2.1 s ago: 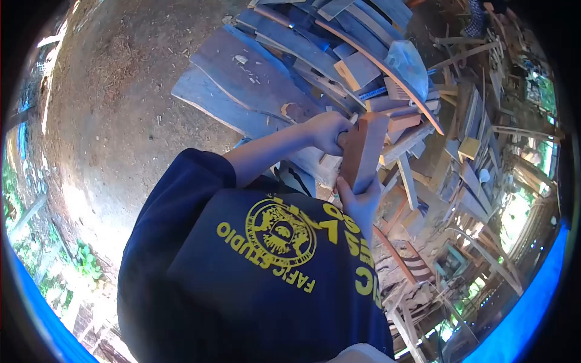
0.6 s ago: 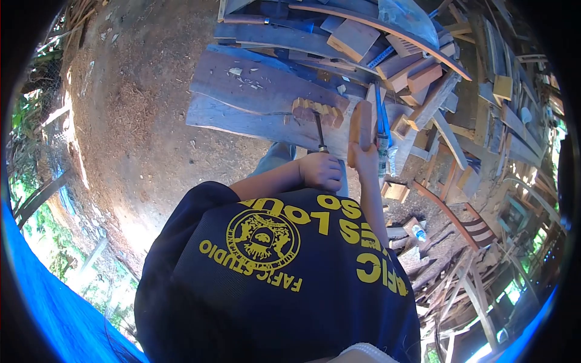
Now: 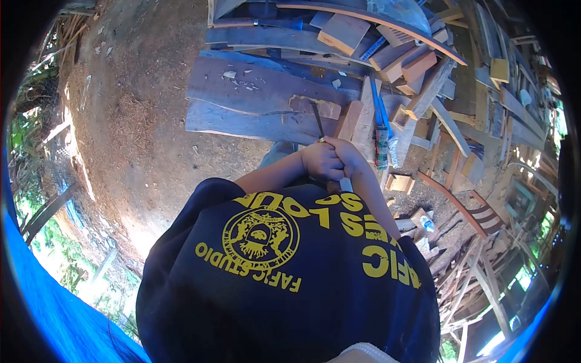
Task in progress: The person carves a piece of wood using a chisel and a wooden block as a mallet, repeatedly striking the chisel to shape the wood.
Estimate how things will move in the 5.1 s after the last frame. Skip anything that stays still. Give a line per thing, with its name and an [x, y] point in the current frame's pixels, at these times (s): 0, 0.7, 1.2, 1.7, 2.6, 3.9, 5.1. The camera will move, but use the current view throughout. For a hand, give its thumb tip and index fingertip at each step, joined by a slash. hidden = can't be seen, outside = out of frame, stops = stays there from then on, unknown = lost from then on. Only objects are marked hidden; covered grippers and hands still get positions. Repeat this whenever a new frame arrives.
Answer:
wood-handled chisel: [324, 145] [345, 139] [348, 138] [337, 122] [341, 118] [355, 133] [344, 112]
left hand: [336, 177]/[338, 173] [316, 129]/[320, 112] [317, 106]/[316, 102] [314, 104]/[315, 104] [307, 85]/[301, 83] [303, 100]/[303, 104] [306, 117]/[300, 113]
right hand: [328, 135]/[320, 142] [347, 135]/[340, 135] [339, 134]/[340, 140] [325, 110]/[340, 109] [326, 112]/[340, 108] [351, 144]/[348, 127] [333, 105]/[325, 105]

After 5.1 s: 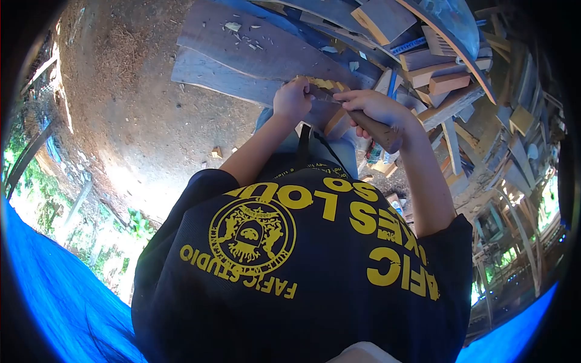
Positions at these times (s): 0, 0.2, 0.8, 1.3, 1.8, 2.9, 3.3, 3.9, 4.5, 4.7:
wood-handled chisel: [356, 115] [355, 118] [349, 123] [348, 119] [331, 133] [353, 117] [326, 121] [348, 117] [350, 113] [348, 132]
small carved wood piece: [322, 88] [323, 88] [324, 88] [324, 88] [328, 91] [324, 89] [328, 90] [327, 88] [324, 90] [302, 93]
left hand: [311, 98]/[305, 92] [310, 97]/[305, 92] [312, 97]/[306, 92] [312, 97]/[305, 90] [311, 98]/[306, 92] [313, 98]/[305, 92] [312, 96]/[305, 88] [313, 98]/[305, 91] [320, 113]/[312, 89] [357, 156]/[371, 113]
right hand: [347, 106]/[337, 98] [346, 108]/[337, 100] [341, 113]/[334, 103] [340, 111]/[333, 101] [324, 129]/[333, 105] [342, 109]/[338, 97] [321, 105]/[323, 94] [337, 107]/[337, 96] [335, 98]/[332, 98] [336, 95]/[330, 98]

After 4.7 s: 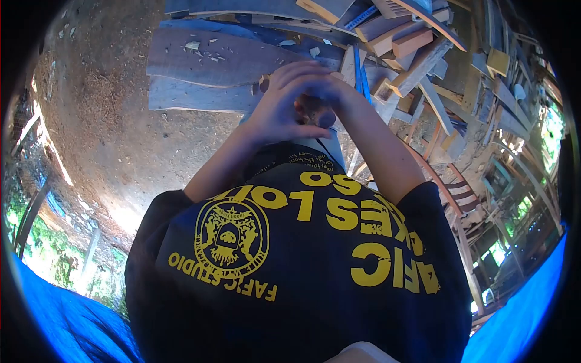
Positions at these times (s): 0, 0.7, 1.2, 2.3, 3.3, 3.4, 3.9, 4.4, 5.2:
rectangular wooden mallet block: [311, 104] [328, 92] [328, 89] [389, 126] [324, 120] [322, 120] [395, 145] [437, 193] [380, 150]
wood-handled chisel: [313, 109] [318, 130] [332, 128] [314, 93] hidden hidden [315, 109] [320, 110] [321, 105]
left hand: [325, 127]/[325, 81] [336, 137]/[329, 122] [345, 124]/[343, 118] [329, 102]/[321, 91] [328, 116]/[322, 102] [328, 114]/[322, 100] [323, 116]/[316, 104] [326, 114]/[319, 105] [323, 117]/[322, 99]
right hand: [294, 79]/[291, 84] [323, 102]/[332, 102] [303, 111]/[332, 101] [368, 161]/[389, 121] [324, 173]/[344, 151] [314, 163]/[345, 130] [354, 165]/[377, 137] [333, 166]/[370, 143] [359, 191]/[366, 139]

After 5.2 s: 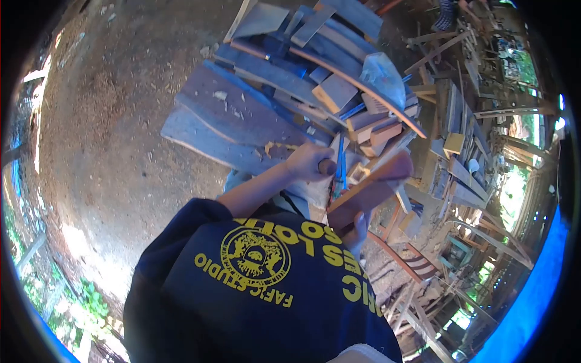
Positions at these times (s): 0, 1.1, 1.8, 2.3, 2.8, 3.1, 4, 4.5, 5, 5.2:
rectangular wooden mallet block: [370, 191] [349, 219] [408, 217] [420, 214] [390, 221] [355, 173] [348, 181] [350, 183] [345, 205] [367, 264]
wood-handled chisel: [326, 166] [349, 182] [325, 155] [329, 159] [322, 157] [322, 156] [322, 166] [321, 169] [317, 180] [315, 184]
left hand: [326, 175]/[328, 162] [338, 226]/[359, 185] [334, 162]/[329, 161] [337, 168]/[333, 162] [331, 167]/[329, 159] [333, 164]/[330, 158] [328, 172]/[324, 166] [327, 173]/[322, 167] [321, 182]/[320, 175] [319, 186]/[320, 179]
right hand: [358, 216]/[360, 187] [336, 243]/[350, 222] [367, 240]/[392, 223] [378, 229]/[392, 210] [344, 217]/[364, 202] [337, 206]/[355, 189] [339, 214]/[357, 198] [331, 213]/[353, 200] [326, 227]/[336, 212] [325, 255]/[326, 238]

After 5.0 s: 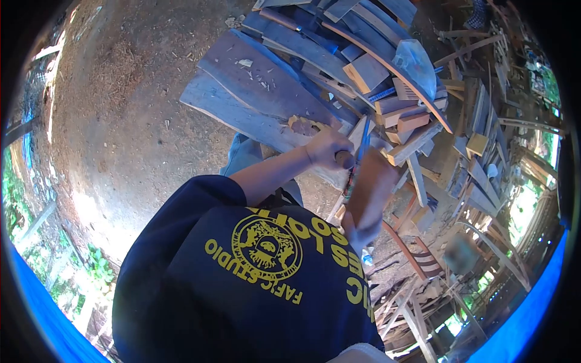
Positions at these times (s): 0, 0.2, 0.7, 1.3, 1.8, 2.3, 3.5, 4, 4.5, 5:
rectangular wooden mallet block: [369, 189] [384, 254] [355, 179] [377, 165] [395, 179] [410, 192] [373, 160] [385, 158] [399, 163] [432, 180]
wood-handled chisel: [343, 159] [341, 163] [342, 151] [348, 140] [350, 139] [349, 136] hidden [349, 135] [353, 134] [355, 133]
left hand: [347, 162]/[347, 155] [344, 166]/[346, 158] [347, 158]/[351, 148] [357, 151]/[356, 143] [358, 148]/[356, 143] [358, 145]/[354, 139] [358, 136]/[354, 134] [361, 146]/[357, 142] stops
right hand: [348, 210]/[359, 195] [343, 240]/[346, 222] [338, 197]/[366, 191] [359, 193]/[381, 181] [372, 206]/[389, 192] [383, 216]/[399, 201] [361, 196]/[370, 185] [368, 196]/[379, 182] [378, 200]/[383, 188] [395, 208]/[399, 198]

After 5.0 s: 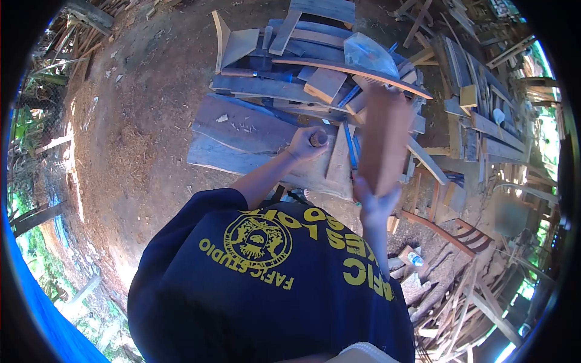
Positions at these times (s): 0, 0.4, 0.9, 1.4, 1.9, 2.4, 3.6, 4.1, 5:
rectangular wooden mallet block: [384, 141] [351, 147] [358, 146] [359, 152] [399, 211] [382, 199] [346, 146] [346, 143] [330, 164]
wood-handled chisel: [319, 138] [320, 144] [319, 147] [320, 151] [319, 153] [319, 150] [319, 146] [320, 148] [295, 166]
small carved wood piece: [284, 152] [284, 152] [284, 152] [284, 152] [284, 152] [284, 152] [284, 152] [284, 152] [301, 156]
left hand: [327, 145]/[323, 141] [329, 148]/[324, 144] [329, 151]/[326, 145] [328, 153]/[325, 149] [326, 158]/[323, 152] [327, 155]/[322, 149] [327, 152]/[323, 145] [327, 154]/[322, 145] [286, 166]/[289, 144]
right hand: [355, 181]/[362, 172] [341, 181]/[351, 173] [336, 183]/[350, 171] [335, 190]/[349, 174] [345, 208]/[364, 186] [330, 196]/[346, 177] [330, 179]/[342, 168] [325, 174]/[338, 164] [318, 192]/[309, 193]

